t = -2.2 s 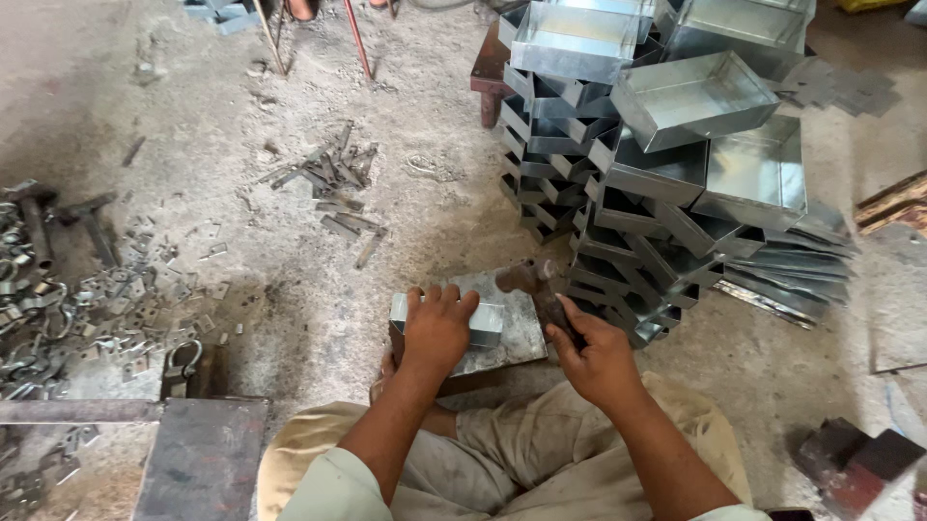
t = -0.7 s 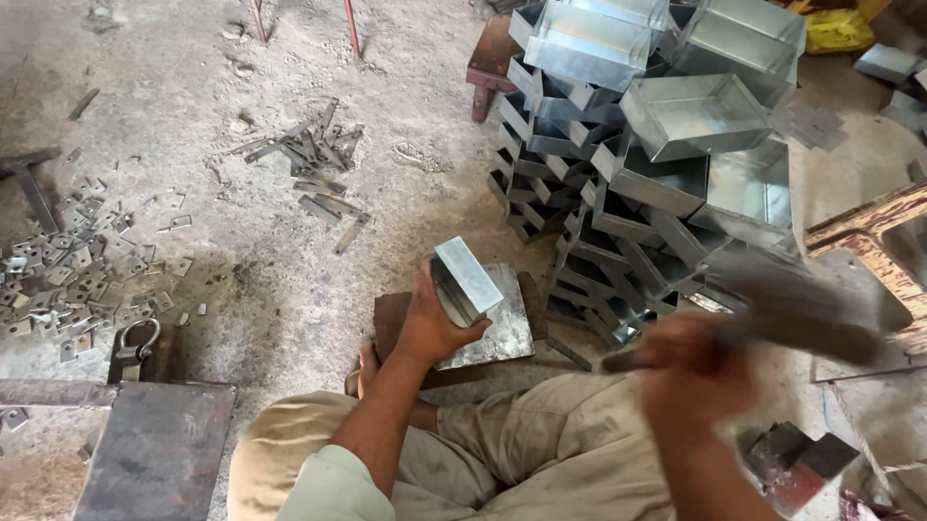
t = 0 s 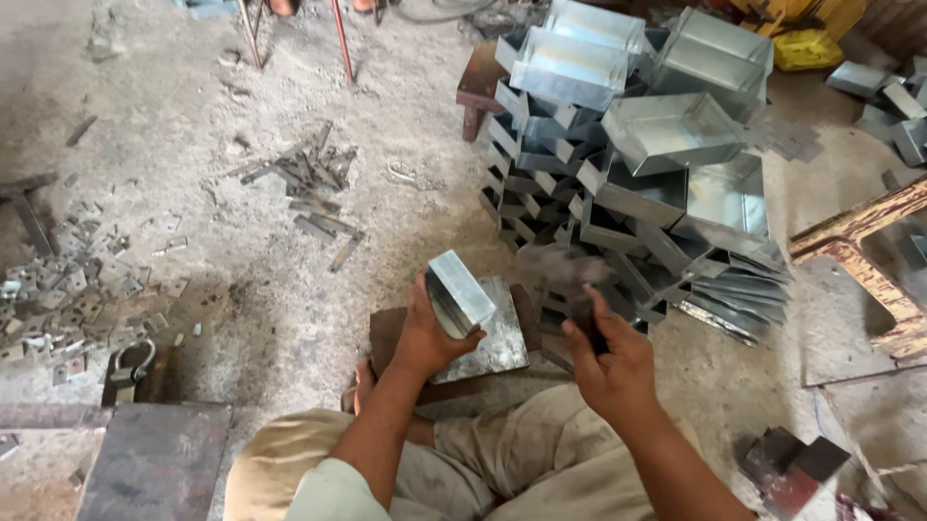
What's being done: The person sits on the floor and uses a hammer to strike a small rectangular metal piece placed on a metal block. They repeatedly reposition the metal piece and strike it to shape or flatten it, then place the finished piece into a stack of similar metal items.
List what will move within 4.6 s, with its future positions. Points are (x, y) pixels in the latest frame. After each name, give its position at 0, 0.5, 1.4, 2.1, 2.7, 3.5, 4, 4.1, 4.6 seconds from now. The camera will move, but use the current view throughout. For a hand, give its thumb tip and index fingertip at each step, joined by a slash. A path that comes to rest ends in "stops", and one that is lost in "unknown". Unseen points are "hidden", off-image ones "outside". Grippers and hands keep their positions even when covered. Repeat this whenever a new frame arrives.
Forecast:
hammer: (579, 304) (547, 330) (511, 344) (520, 336) (752, 308) (559, 324) (539, 330) (538, 337) (525, 337)
rectangular sheet metal tray: (456, 295) (461, 304) (419, 346) (404, 333) (434, 331) (443, 331) (440, 327) (442, 333) (437, 326)
left hand: (481, 336)/(424, 266) (477, 350)/(424, 273) (426, 394)/(419, 311) (403, 351)/(376, 338) (441, 320)/(448, 315) (443, 314)/(451, 311) (439, 319)/(448, 311) (435, 314)/(439, 301) (442, 370)/(425, 286)
right hand: (566, 333)/(580, 295) (545, 350)/(552, 317) (507, 355)/(504, 341) (514, 345)/(512, 331) (703, 331)/(719, 299) (554, 344)/(565, 310) (535, 351)/(542, 322) (532, 352)/(542, 327) (521, 347)/(528, 318)

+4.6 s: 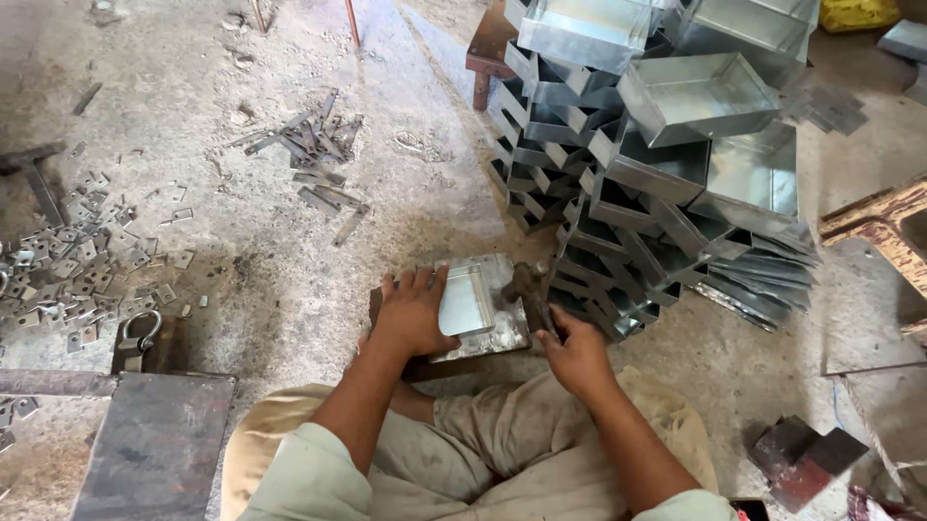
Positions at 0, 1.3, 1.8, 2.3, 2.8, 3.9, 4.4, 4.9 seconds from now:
hammer: (540, 317) (542, 298) (531, 330) (518, 334) (525, 344) (535, 333) (541, 339) (544, 315)
rectangular sheet metal tray: (452, 302) (418, 330) (417, 332) (158, 211) (173, 191) stops
rectangular sheet metal tray: (698, 98) (698, 98) (698, 98) (698, 98) (698, 98) (439, 295) (447, 297) (426, 296)
left hand: (455, 346)/(440, 262) (432, 306)/(415, 291) (437, 341)/(421, 286) (315, 169)/(259, 120) (674, 153)/(680, 114) (426, 351)/(420, 338) (429, 271)/(439, 259) (439, 280)/(442, 268)
right hand: (536, 326)/(545, 298) (534, 316)/(548, 285) (521, 341)/(531, 312) (505, 353)/(525, 306) (513, 351)/(532, 307) (527, 343)/(534, 322) (530, 336)/(529, 342) (535, 328)/(541, 319)

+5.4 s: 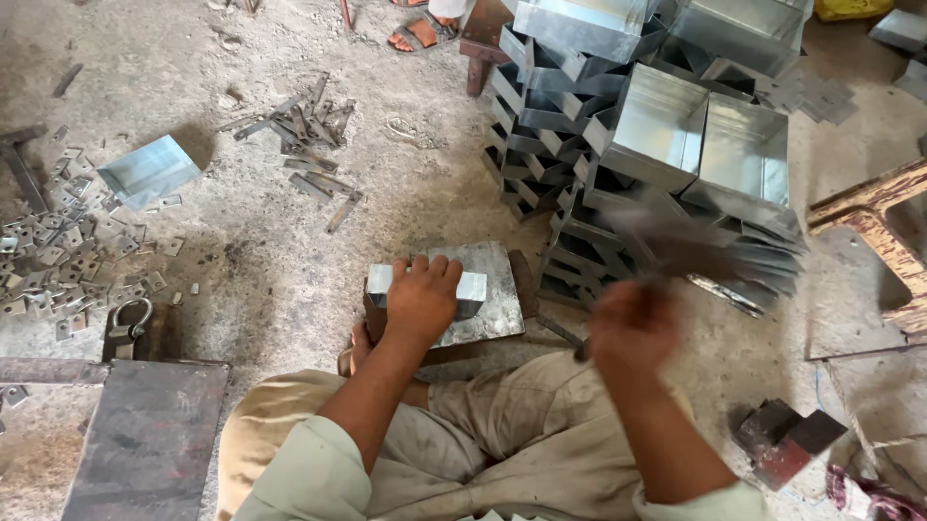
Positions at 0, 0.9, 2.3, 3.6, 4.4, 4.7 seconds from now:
hammer: (659, 272) (529, 293) (563, 300) (509, 313) (533, 284) (502, 297)
rectangular sheet metal tray: (426, 292) (426, 293) (431, 279) (431, 291) (415, 310) (415, 313)
left hand: (448, 281)/(451, 272) (450, 279)/(451, 272) (442, 277)/(453, 256) (436, 338)/(424, 254) (429, 292)/(393, 259) (429, 295)/(395, 261)
right hand: (609, 274)/(607, 276) (526, 310)/(532, 274) (553, 314)/(562, 289) (514, 332)/(517, 295) (526, 310)/(537, 274) (508, 322)/(510, 288)

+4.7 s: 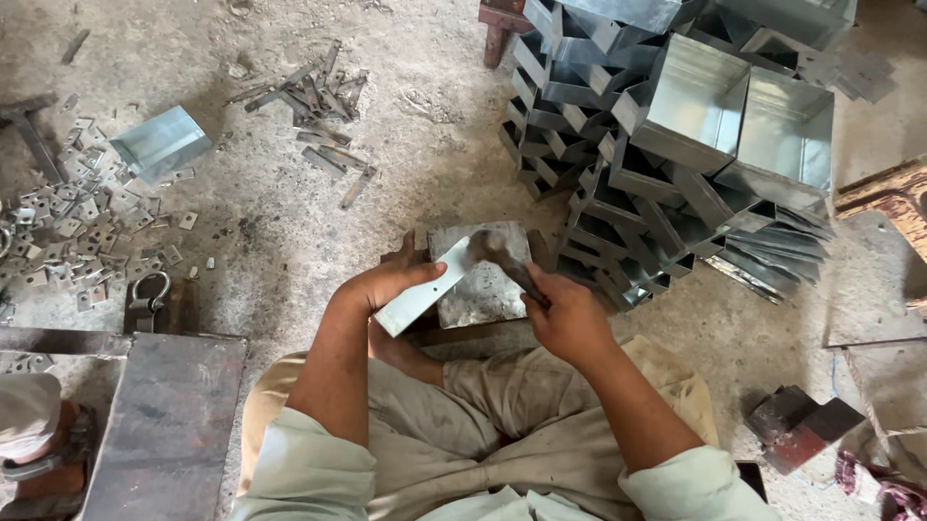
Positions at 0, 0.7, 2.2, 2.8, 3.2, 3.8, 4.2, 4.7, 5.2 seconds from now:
hammer: (517, 272) (796, 246) (549, 281) (556, 285) (553, 292) (702, 259) (621, 235) (618, 233) (549, 261)
rectangular sheet metal tray: (426, 287) (465, 229) (454, 256) (435, 278) (417, 294) (439, 260) stops
left hand: (442, 269)/(405, 233) (485, 277)/(428, 198) (461, 301)/(438, 225) (410, 306)/(387, 222) (395, 277)/(382, 255) (450, 257)/(465, 240) (453, 247)/(464, 239) (456, 254)/(466, 245) (459, 257)/(468, 245)
right hand: (522, 297)/(525, 263) (704, 271)/(712, 274) (546, 299)/(554, 271) (547, 298)/(546, 301) (547, 301)/(544, 299) (667, 269)/(696, 266) (592, 252)/(589, 250) (589, 246)/(602, 230) (552, 283)/(557, 239)

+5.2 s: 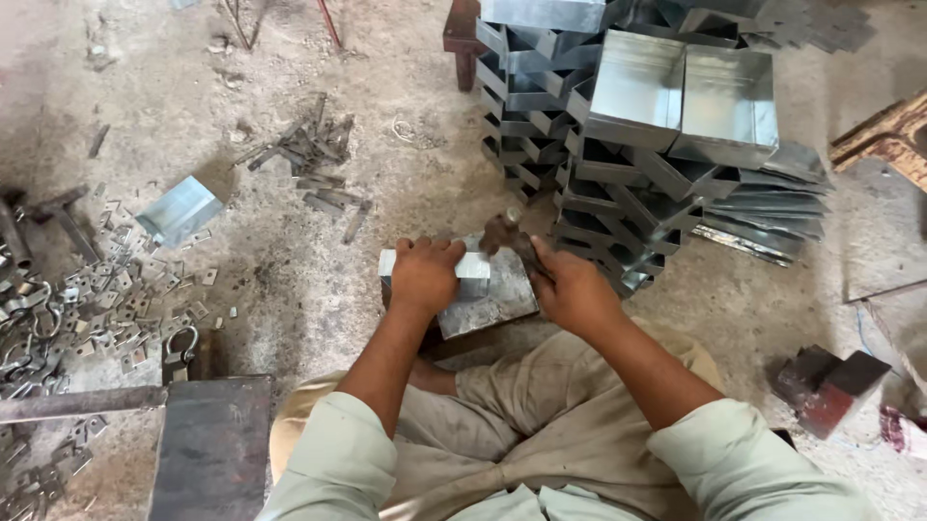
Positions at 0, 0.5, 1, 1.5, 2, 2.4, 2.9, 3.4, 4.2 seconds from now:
hammer: (529, 256) (596, 183) (484, 207) (557, 202) (549, 253) (563, 255) (876, 281) (606, 230) (534, 265)
rectangular sheet metal tray: (435, 274) (491, 272) (482, 262) (436, 263) (439, 277) (455, 276) (454, 247) stops
left hand: (449, 267)/(456, 254) (458, 277)/(451, 261) (457, 272)/(449, 258) (445, 268)/(452, 244) (446, 274)/(453, 258) (468, 292)/(445, 238) (483, 291)/(412, 215) stops
right hand: (534, 276)/(532, 235) (579, 209)/(604, 156) (485, 235)/(488, 192) (545, 231)/(567, 187) (544, 274)/(552, 246) (559, 274)/(570, 246) (867, 218)/outside (588, 264)/(613, 221) (533, 279)/(535, 244)

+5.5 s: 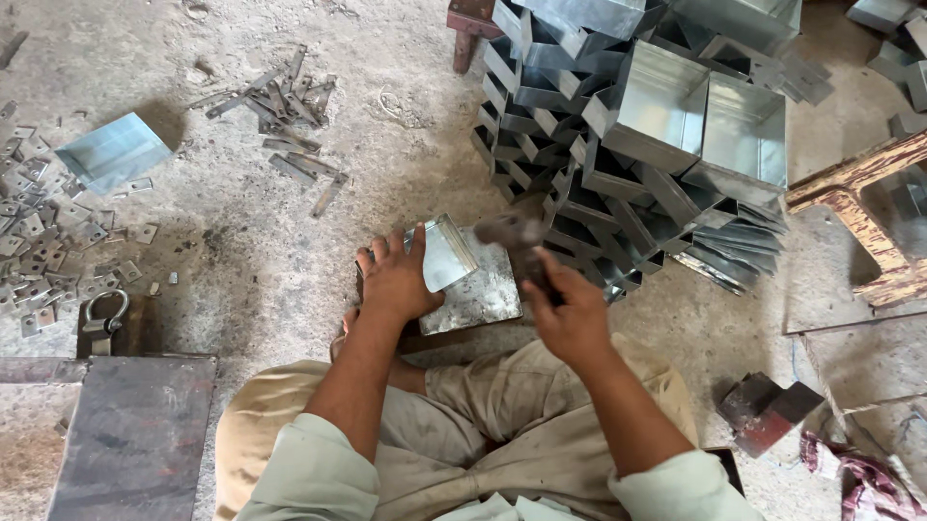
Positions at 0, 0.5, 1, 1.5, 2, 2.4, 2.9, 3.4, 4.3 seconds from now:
hammer: (533, 265) (534, 283) (528, 293) (503, 300) (483, 296) (481, 306) (519, 298) stops
rectangular sheet metal tray: (433, 256) (434, 259) (421, 255) (459, 225) (472, 219) (470, 227) (387, 245) (411, 271) (414, 278)
left hand: (439, 299)/(418, 224) (450, 291)/(413, 219) (380, 259)/(358, 203) (503, 222)/(474, 185) (510, 223)/(485, 187) (514, 225)/(482, 187) (344, 240)/(326, 212) (401, 261)/(347, 226) (504, 448)/(505, 442)
right hand: (526, 286)/(536, 251) (528, 298)/(534, 278) (523, 305)/(520, 287) (510, 323)/(510, 287) (487, 317)/(485, 284) (485, 323)/(484, 289) (511, 307)/(508, 297) (513, 293)/(511, 301) (509, 299)/(511, 281)

